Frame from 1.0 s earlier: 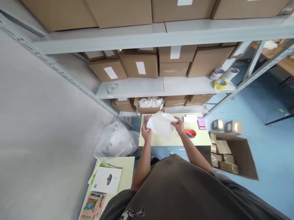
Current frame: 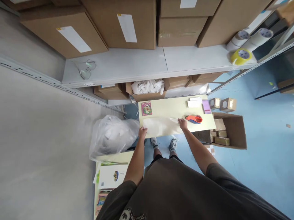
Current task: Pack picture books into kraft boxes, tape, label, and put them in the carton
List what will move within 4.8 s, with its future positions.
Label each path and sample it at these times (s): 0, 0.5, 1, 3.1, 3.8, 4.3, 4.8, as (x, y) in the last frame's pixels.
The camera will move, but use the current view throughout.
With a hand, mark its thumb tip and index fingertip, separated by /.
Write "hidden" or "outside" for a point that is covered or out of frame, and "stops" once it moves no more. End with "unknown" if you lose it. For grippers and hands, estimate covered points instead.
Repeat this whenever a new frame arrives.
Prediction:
white foam wrapping sheet: (162, 126) (169, 126) (171, 124) stops
small pink picture book: (147, 108) (147, 108) (147, 108) (137, 110) (152, 125) stops
left hand: (147, 127)/(147, 128) (160, 132)/(158, 125) (164, 130)/(160, 123) unknown
right hand: (177, 117)/(180, 122) (185, 119)/(185, 118) (195, 117)/(195, 115) (143, 113)/(144, 110) (157, 127)/(158, 125) (153, 132)/(152, 127) unknown

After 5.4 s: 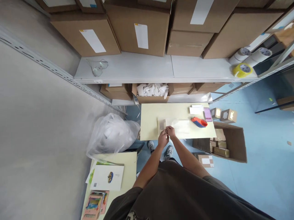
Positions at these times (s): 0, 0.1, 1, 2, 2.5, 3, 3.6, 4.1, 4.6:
white foam wrapping sheet: (173, 126) (173, 127) (167, 126) (164, 128) (162, 127) (169, 127) (161, 125) (146, 113) (144, 111)
small pink picture book: (162, 125) (163, 126) (160, 125) (163, 126) (161, 127) (171, 126) (162, 125) (145, 113) (144, 111)
left hand: (168, 136)/(170, 131) (170, 139)/(172, 133) (157, 130)/(157, 130) (160, 130)/(158, 128) (161, 127)/(159, 127) (174, 130)/(173, 130) (155, 123)/(155, 123) (140, 112)/(140, 110) (144, 111)/(144, 109)

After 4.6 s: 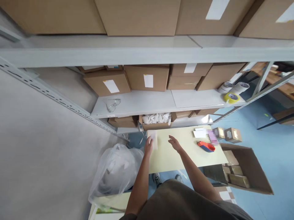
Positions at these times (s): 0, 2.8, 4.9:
small kraft cardboard box: hidden outside (182, 145)
left hand: (152, 138)/(152, 136) outside unknown
right hand: (168, 141)/(168, 136) outside (194, 155)/(191, 153)

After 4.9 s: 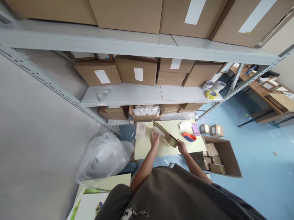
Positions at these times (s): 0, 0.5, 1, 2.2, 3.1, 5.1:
orange and blue tape dispenser: (189, 137) (189, 137) (189, 137) (189, 137) (189, 137) (182, 134)
right hand: (176, 142)/(174, 141) (179, 137)/(179, 132) (175, 133)/(174, 131) (175, 139)/(174, 136) (175, 140)/(176, 133) (183, 138)/(182, 133)

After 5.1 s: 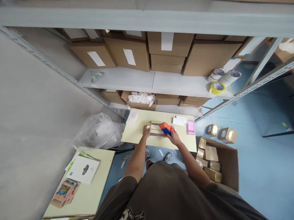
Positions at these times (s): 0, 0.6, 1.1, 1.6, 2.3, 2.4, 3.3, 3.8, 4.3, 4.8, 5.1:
orange and blue tape dispenser: (166, 129) (158, 130) (157, 130) (156, 130) (158, 130) stops
right hand: (167, 134)/(168, 129) (158, 133)/(160, 129) (157, 132)/(159, 130) (156, 131)/(159, 132) (158, 132)/(162, 132) stops

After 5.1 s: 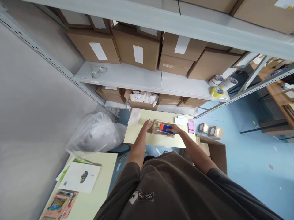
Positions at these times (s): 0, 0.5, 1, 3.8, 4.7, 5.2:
orange and blue tape dispenser: (166, 129) (167, 129) (172, 129) (188, 138) stops
small kraft cardboard box: (162, 128) (163, 129) (164, 128) (165, 122) (165, 126) (163, 124)
left hand: (153, 124)/(153, 123) (155, 126)/(156, 122) (155, 126)/(154, 123) (154, 128)/(153, 122) (158, 131)/(159, 127) (157, 129)/(158, 128)
right hand: (165, 130)/(169, 130) (166, 131)/(169, 130) (172, 131)/(175, 131) (171, 133)/(172, 128) unknown

